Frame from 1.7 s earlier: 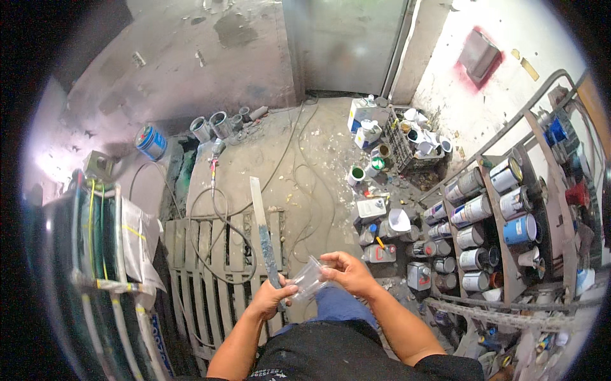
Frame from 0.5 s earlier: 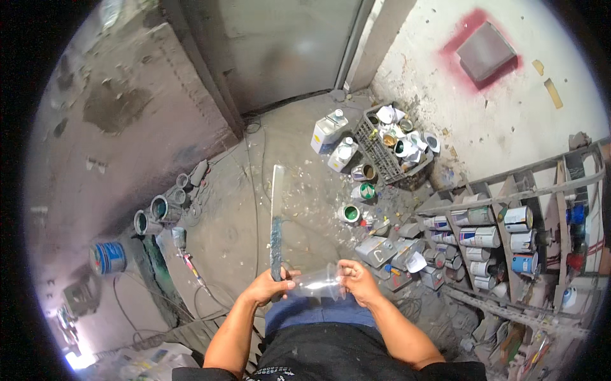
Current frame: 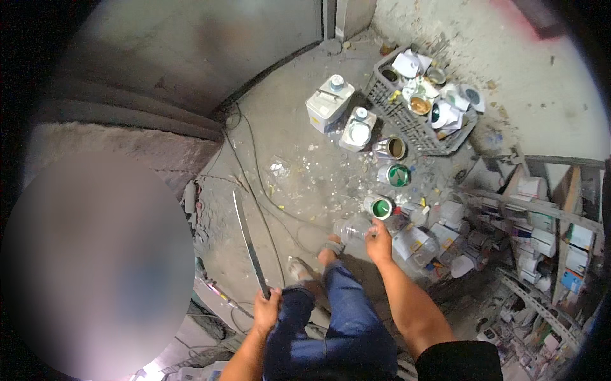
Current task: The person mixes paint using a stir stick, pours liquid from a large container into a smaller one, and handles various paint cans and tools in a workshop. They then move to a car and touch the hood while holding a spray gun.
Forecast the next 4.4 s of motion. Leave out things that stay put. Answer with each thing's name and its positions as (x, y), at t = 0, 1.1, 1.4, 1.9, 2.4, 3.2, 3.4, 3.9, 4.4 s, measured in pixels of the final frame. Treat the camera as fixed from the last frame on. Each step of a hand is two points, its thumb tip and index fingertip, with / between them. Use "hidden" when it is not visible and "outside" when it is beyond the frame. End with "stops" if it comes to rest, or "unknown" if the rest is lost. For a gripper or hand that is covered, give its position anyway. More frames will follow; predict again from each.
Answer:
long flat stir stick: (250, 246) (284, 201) (288, 198) (310, 197) (400, 220) (437, 254) (431, 254) stops
clear plastic mixing cup: (356, 231) (358, 186) (352, 181) stops
left hand: (278, 288)/(277, 299) (290, 257)/(285, 260) (291, 256)/(287, 260) (300, 256)/(299, 260) (358, 260)/(351, 259) (290, 270)/(283, 257) (262, 272)/(257, 255) (263, 266)/(260, 249) (311, 112)/(311, 98)
right hand: (368, 235)/(374, 220) (366, 193)/(373, 190) (361, 192)/(366, 189) (338, 228)/(339, 221) (341, 267)/(351, 259) (400, 276)/(406, 276) (394, 278)/(397, 279) (346, 296)/(347, 291) (325, 294)/(333, 287)

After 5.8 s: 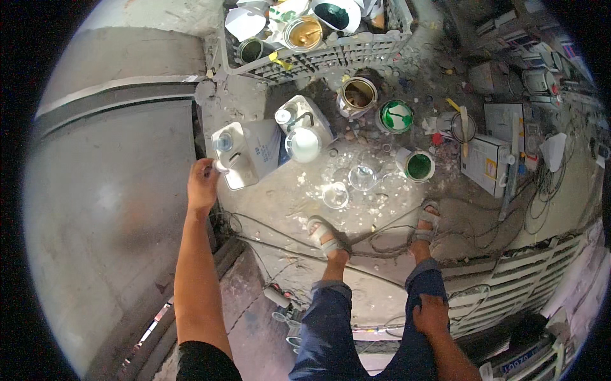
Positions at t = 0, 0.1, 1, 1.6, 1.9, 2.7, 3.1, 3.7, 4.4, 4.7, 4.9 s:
large white and blue Belco Plus can: (248, 152) (248, 152) (245, 250) (362, 299) (370, 281) (368, 252) (368, 248) stops
white can cap: (219, 168) (218, 170) (247, 297) outside (363, 332) (348, 250) (340, 236) (334, 228) stops
left hand: (216, 167)/(213, 162) (223, 169)/(219, 162) (240, 293)/(240, 287) (347, 380)/(353, 368) (356, 330)/(350, 322) (345, 249)/(340, 247) (337, 235)/(335, 235) (330, 228)/(330, 229) stops
right hand: (417, 309)/(424, 296) (417, 309)/(424, 296) (410, 301)/(414, 289) (400, 244)/(399, 238) (418, 250)/(423, 244) (412, 264)/(406, 268) stops

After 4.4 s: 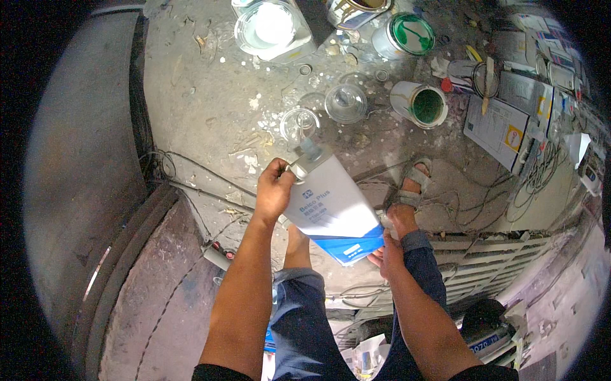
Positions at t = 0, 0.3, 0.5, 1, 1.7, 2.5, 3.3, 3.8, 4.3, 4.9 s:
large white and blue Belco Plus can: (331, 207) (332, 208) (332, 208) (332, 207) (333, 206) (331, 207) (352, 196) stops
white can cap: (297, 171) (297, 171) (297, 171) (298, 170) (298, 174) (290, 186) (328, 180) (335, 151) stops
left hand: (290, 173)/(292, 172) (290, 172)/(292, 172) (290, 171)/(293, 171) (291, 172)/(294, 171) (289, 176)/(293, 175) (282, 188)/(284, 186) (318, 180)/(315, 178) (328, 152)/(326, 150) (329, 147)/(328, 146) (327, 146)/(327, 146)

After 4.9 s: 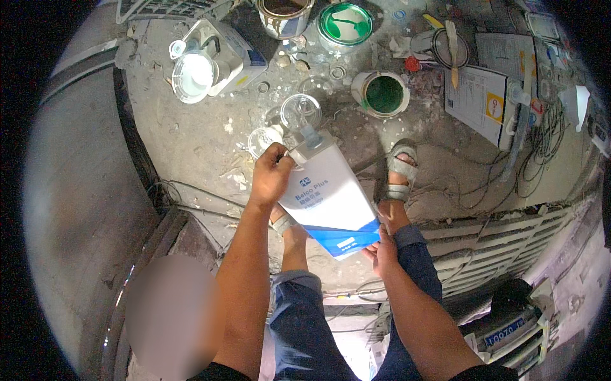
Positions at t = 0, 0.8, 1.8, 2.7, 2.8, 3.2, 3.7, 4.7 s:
large white and blue Belco Plus can: (328, 197) (328, 198) (328, 199) (326, 199) (324, 201) (293, 238) (212, 275) (172, 143)
white can cap: (296, 157) (294, 159) (295, 160) (291, 188) (286, 202) (266, 312) (207, 347) (129, 172)
left hand: (288, 159)/(289, 159) (287, 160)/(288, 160) (287, 162)/(288, 162) (281, 188)/(279, 186) (278, 203)/(274, 201) (261, 306)/(251, 304) (202, 341)/(197, 335) (137, 167)/(137, 164)
right hand: (382, 225)/(371, 229) (381, 225)/(371, 231) (381, 225)/(372, 230) (379, 222)/(369, 226) (379, 220)/(371, 226) (364, 221)/(358, 221) (298, 243)/(301, 227) (349, 271)/(348, 257)

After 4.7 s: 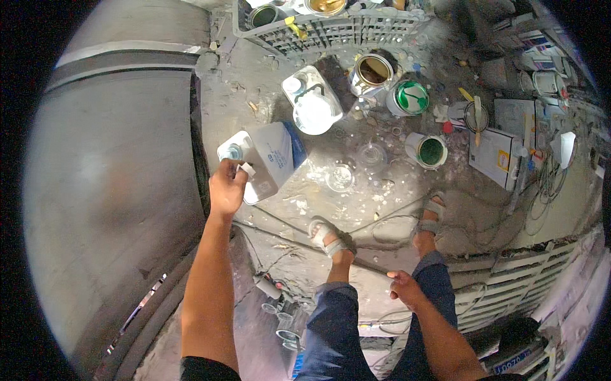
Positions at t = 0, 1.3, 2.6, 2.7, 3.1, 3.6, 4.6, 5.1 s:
white can cap: (246, 170) (220, 154) (219, 163) stops
small rectangular metal can: hidden hidden (545, 149) (545, 149) (545, 149) (545, 149) (540, 142) (549, 176)
red can cap: hidden hidden hidden hidden (539, 134) (539, 134) (538, 136) (557, 181)
left hand: (240, 170)/(237, 168) (224, 157)/(213, 156) (258, 260)/(260, 252) (313, 297)/(308, 293) (345, 327)/(341, 320) (396, 332)/(397, 319) (390, 331)/(387, 320) (399, 329)/(396, 322)
right hand: (390, 286)/(389, 276) (395, 287)/(394, 277) (519, 220)/(522, 213) (527, 201)/(531, 195) (532, 147)/(532, 147) (534, 160)/(537, 154) (525, 144)/(540, 139) (540, 190)/(556, 180)

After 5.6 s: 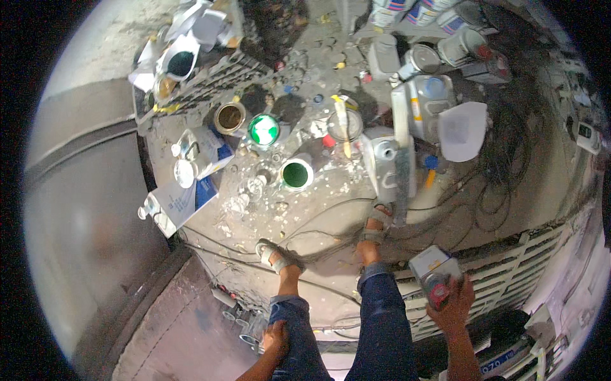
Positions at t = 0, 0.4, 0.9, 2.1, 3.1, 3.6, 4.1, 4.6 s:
small rectangular metal can: (436, 273) (318, 250) (289, 220) (296, 220) (277, 239) (267, 235) (273, 228) (275, 227)
red can cap: (439, 293) (322, 274) (285, 233) (227, 239) (167, 227) stops
left hand: (285, 329)/(284, 326) (289, 306)/(286, 305) (290, 244)/(284, 230) (226, 239)/(222, 237) (169, 236)/(166, 232) (301, 318)/(284, 305) (299, 313)/(282, 303) (298, 313)/(281, 303)
right hand: (431, 305)/(454, 276) (339, 280)/(329, 254) (305, 235)/(296, 216) (312, 240)/(303, 215) (292, 253)/(288, 220) (270, 237)/(271, 203) (269, 225)/(275, 195) (268, 224)/(274, 193)

